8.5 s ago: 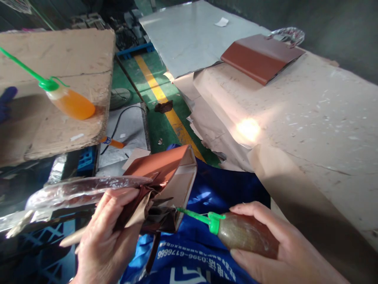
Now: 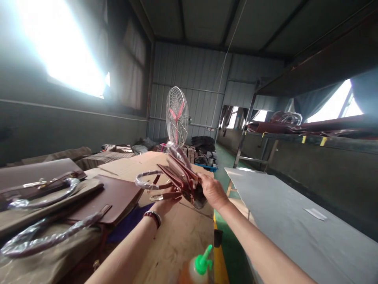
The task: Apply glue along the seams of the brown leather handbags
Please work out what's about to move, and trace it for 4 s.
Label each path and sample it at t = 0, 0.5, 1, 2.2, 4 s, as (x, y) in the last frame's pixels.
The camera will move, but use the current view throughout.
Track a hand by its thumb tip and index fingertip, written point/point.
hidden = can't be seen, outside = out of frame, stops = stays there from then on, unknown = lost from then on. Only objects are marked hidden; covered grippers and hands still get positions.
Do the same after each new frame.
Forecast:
brown leather handbag with tan lining: (183, 180) (180, 191) (177, 190) (175, 200) hidden
right hand: (198, 180)/(194, 175) (190, 185)/(189, 182) (189, 184)/(186, 183) (193, 215)/(193, 211) outside

